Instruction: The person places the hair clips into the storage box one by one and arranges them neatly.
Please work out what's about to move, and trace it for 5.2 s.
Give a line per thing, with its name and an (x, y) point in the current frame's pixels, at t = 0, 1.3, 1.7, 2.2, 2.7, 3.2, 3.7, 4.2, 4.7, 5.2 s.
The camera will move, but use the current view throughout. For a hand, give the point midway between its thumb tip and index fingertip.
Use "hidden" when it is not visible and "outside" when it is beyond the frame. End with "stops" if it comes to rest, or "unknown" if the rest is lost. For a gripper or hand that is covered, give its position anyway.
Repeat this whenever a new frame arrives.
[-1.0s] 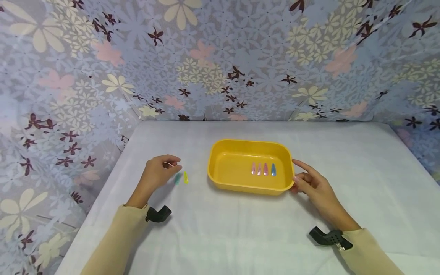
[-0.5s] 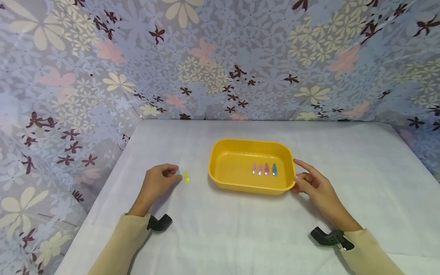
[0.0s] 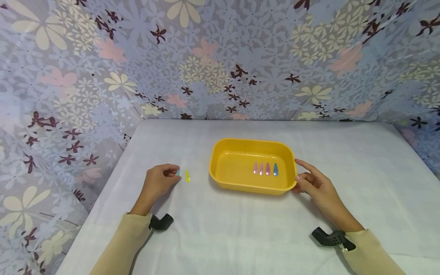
teal hair clip: (178, 174) (173, 175) (174, 174) (176, 164) (196, 152) (226, 150) (247, 161) (251, 166) stops
left hand: (186, 172) (184, 174) (183, 173) (185, 163) (204, 151) (233, 150) (254, 161) (258, 167) stops

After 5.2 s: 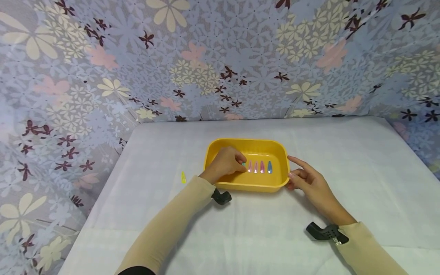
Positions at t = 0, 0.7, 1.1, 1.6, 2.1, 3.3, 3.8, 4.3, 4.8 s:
yellow hair clip: (184, 178) (184, 178) (184, 178) (184, 178) (182, 175) (178, 177) (178, 170) (197, 152) hidden
left hand: (252, 166) (221, 142) (189, 158) (190, 171) (190, 173) (188, 173) (187, 166) (207, 149) unknown

